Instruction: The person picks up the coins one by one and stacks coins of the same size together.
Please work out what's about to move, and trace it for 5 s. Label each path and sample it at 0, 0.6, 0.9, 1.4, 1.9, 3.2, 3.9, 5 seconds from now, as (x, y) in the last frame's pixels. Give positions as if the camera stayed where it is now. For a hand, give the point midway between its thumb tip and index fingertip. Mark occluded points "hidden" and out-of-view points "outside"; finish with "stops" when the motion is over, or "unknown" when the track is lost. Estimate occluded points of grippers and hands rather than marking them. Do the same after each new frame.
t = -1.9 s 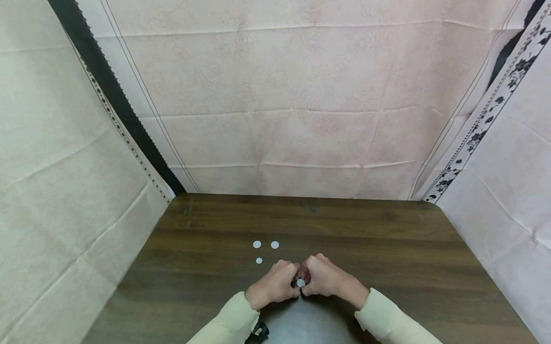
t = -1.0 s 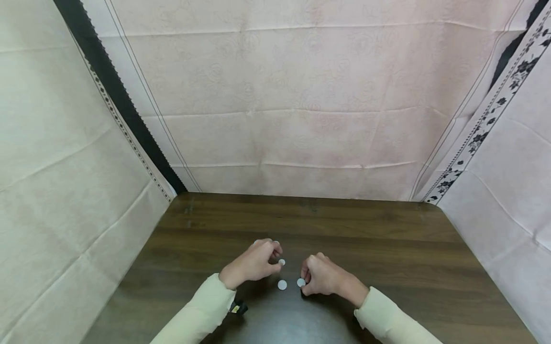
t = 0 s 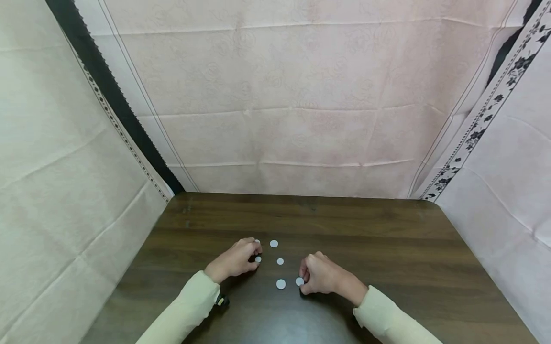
small silver coin: (258, 259) (258, 259) (258, 262) (255, 268) (257, 280) stops
left hand: (257, 259) (258, 260) (257, 264) (254, 270) (254, 282) stops
right hand: (300, 285) (301, 285) (300, 285) (300, 285) (300, 285) (291, 265) (279, 262) (276, 266)

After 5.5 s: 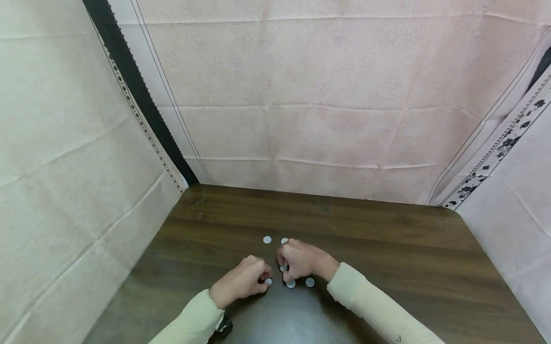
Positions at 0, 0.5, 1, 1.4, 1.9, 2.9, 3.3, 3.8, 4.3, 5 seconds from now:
small silver coin: (283, 269) (278, 275) (275, 279) (273, 279) (271, 279) stops
right hand: (282, 271) (277, 278) (274, 282) (272, 283) (271, 283) (273, 281) (273, 281) (273, 280) (273, 281) (285, 257)

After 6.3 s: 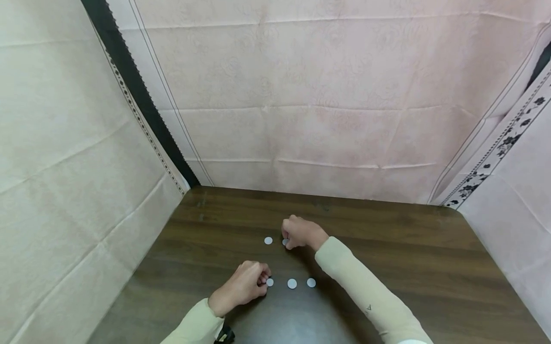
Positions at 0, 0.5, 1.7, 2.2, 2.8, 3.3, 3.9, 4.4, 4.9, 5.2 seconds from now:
medium silver coin: (286, 242) (291, 244) (301, 263) stops
left hand: (266, 283) (266, 283) (263, 282) (255, 261) (260, 244) (266, 243) (267, 244) stops
right hand: (285, 245) (290, 247) (299, 266) stops

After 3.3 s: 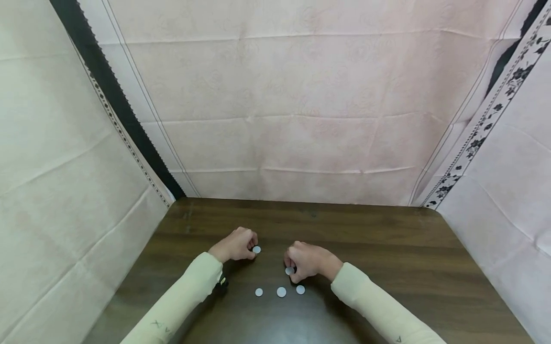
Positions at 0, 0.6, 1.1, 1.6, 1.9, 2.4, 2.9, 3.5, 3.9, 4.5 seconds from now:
medium silver coin: (257, 249) (257, 250) (256, 250) (253, 250) (255, 253) (262, 258) (267, 261) (274, 266) (278, 270) (281, 271)
left hand: (254, 251) (255, 253) (254, 253) (251, 253) (252, 256) (260, 261) (265, 263) (271, 269) (275, 272) (278, 274)

